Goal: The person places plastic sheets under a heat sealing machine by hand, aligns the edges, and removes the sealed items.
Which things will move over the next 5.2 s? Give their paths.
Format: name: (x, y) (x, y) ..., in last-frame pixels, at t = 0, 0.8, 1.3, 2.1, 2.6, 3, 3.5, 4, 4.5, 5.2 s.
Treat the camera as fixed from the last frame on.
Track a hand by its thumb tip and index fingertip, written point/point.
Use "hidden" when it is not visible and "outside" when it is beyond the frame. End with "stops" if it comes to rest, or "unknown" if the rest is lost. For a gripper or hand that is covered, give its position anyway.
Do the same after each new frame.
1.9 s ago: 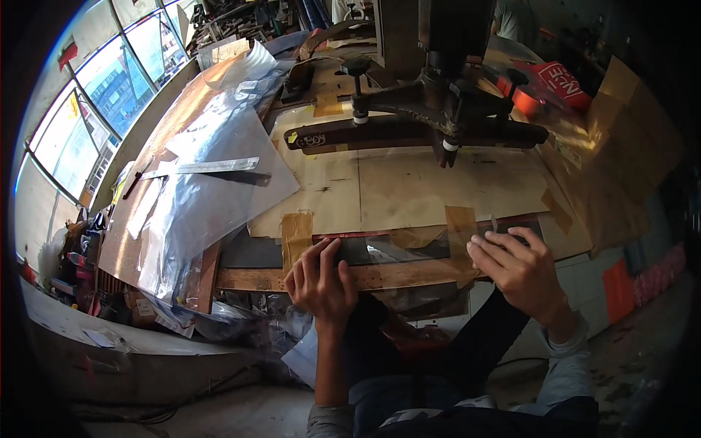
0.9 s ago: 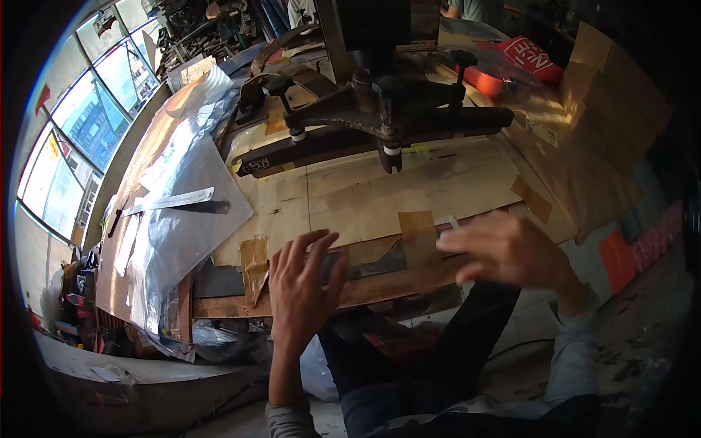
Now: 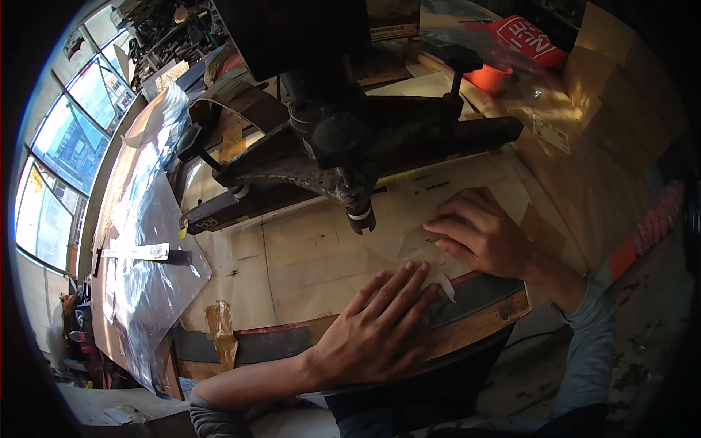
clear plastic sheet: (422, 287) (427, 289) (423, 291) (421, 303) (412, 329) (419, 328) (405, 339) (269, 375) hidden hidden
clear plastic sheet: hidden hidden hidden hidden hidden hidden hidden hidden (535, 273) (354, 415)
left hand: (424, 350)/(436, 285) (426, 348)/(439, 286) (428, 344)/(439, 285) (443, 354)/(449, 302) (412, 364)/(434, 344) (404, 356)/(430, 341) (341, 372)/(347, 364) (281, 393)/(263, 380) (364, 388)/(353, 344) (322, 340)/(279, 275)
right hand: (440, 249)/(430, 227) (444, 232)/(456, 227) (447, 253)/(442, 225) (447, 280)/(440, 240) (468, 308)/(464, 294) (482, 299)/(476, 290) (513, 278)/(516, 259) (582, 238)/(589, 226) (535, 349)/(533, 337) outside

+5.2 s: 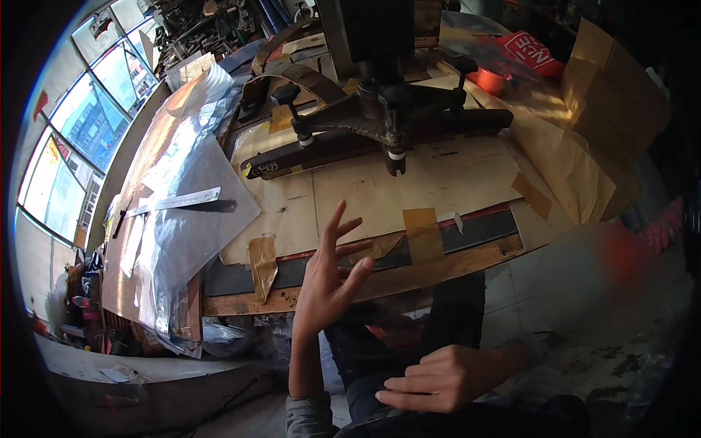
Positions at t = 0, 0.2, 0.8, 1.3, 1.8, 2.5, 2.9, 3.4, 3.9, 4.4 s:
clear plastic sheet: (383, 323) (362, 331) (384, 369) (418, 287) (412, 264) (409, 266) (402, 270) (383, 269) (395, 297) (390, 277)
left hand: (361, 252)/(329, 204) (374, 280)/(360, 237) (305, 362)/(348, 348) (380, 240)/(380, 202) (397, 222)/(403, 197) (388, 217)/(385, 204) (381, 232)/(370, 226) (324, 264)/(365, 242) (393, 273)/(382, 220) (377, 235)/(366, 191)
right hand: (411, 391)/(387, 385) (397, 377)/(374, 368) (496, 342)/(484, 348) (501, 292)/(504, 279) (462, 209)/(450, 178) (447, 207)/(438, 189) (418, 215)/(418, 204) (429, 236)/(438, 233) (487, 390)/(485, 355) (465, 294)/(473, 263)

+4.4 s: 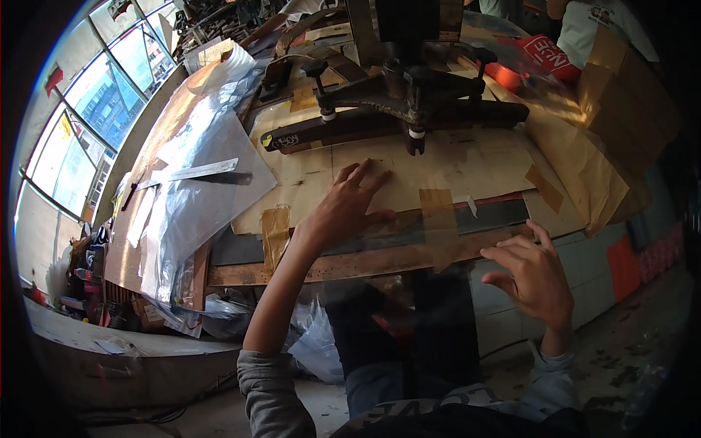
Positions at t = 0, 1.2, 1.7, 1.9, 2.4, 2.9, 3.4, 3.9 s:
clear plastic sheet: (405, 257) (417, 247) (413, 248) (415, 247) (413, 251) (414, 252) (417, 247) (419, 241)
left hand: (395, 213)/(387, 170) (400, 217)/(390, 158) (388, 192)/(370, 166) (389, 193)/(366, 164) (387, 198)/(366, 164) (386, 198)/(364, 165) unknown
right hand: (481, 276)/(490, 248) (437, 222)/(451, 181) (436, 203)/(448, 165) (433, 202)/(448, 164) (430, 204)/(446, 167) (430, 204)/(444, 166) (428, 198)/(443, 161) (443, 162)/(464, 140)

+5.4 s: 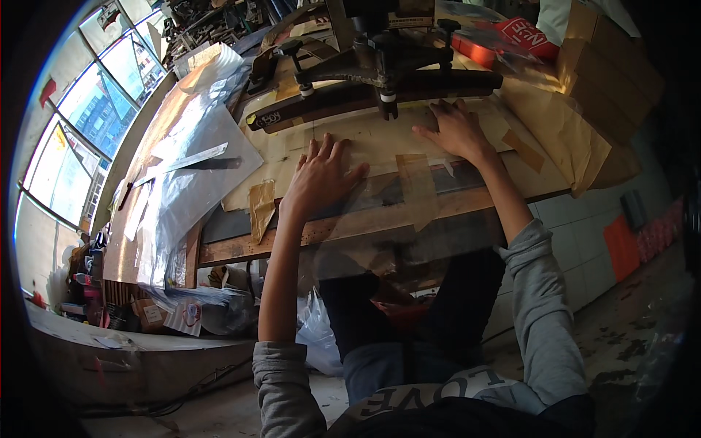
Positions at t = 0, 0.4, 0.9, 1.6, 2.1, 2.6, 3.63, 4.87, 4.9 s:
right hand: (414, 128)/(434, 112) (423, 129)/(437, 113) (427, 145)/(441, 133) (429, 157)/(442, 135) (431, 157)/(443, 137) (430, 163)/(442, 150) (438, 162)/(448, 150) stops

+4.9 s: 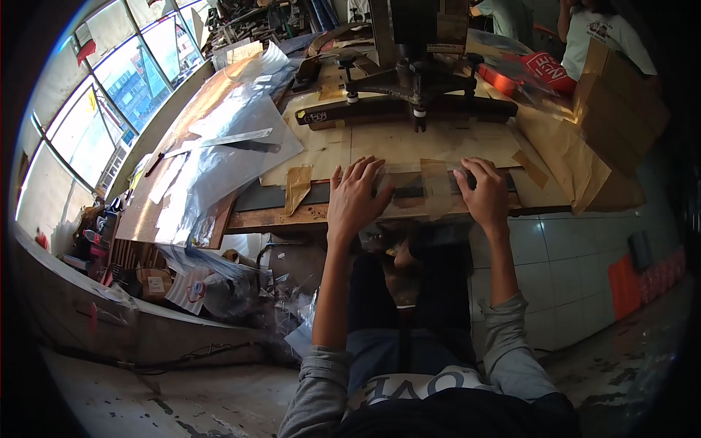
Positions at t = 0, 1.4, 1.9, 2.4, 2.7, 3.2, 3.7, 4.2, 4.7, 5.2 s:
clear plastic sheet: (416, 209) (416, 210) (416, 210) (416, 210) (413, 209) (414, 212) (414, 196) (433, 201) (427, 258) (424, 245)
right hand: (458, 172)/(465, 162) (458, 171)/(464, 159) (459, 171)/(464, 159) (459, 172)/(464, 160) (459, 173)/(464, 161) (460, 177)/(465, 163) (467, 172)/(467, 158) (497, 156)/(492, 157) (476, 163)/(477, 154) (450, 165)/(444, 142)

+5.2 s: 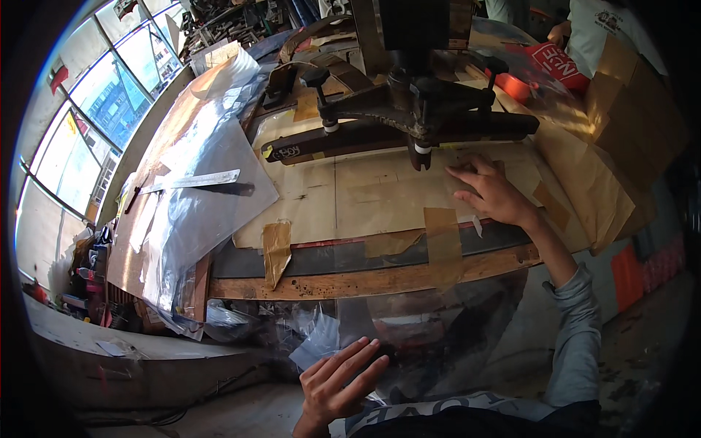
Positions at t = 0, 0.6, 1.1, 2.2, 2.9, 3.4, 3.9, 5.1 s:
clear plastic sheet: (427, 318) (426, 304) (428, 262) (424, 228) (422, 228) (422, 228) (422, 228) (419, 233)
left hand: (375, 369)/(385, 354) (382, 371)/(393, 352) (371, 344)/(373, 271) (361, 213)/(353, 179) (365, 216)/(353, 175) (372, 222)/(354, 179) (371, 219)/(352, 178) (376, 215)/(356, 175)
right hand: (457, 199)/(450, 168) (457, 236)/(450, 211) (444, 194)/(439, 165) (474, 187)/(478, 159) (477, 196)/(486, 166) (479, 185)/(485, 163) (476, 181)/(482, 163) (483, 177)/(486, 163)

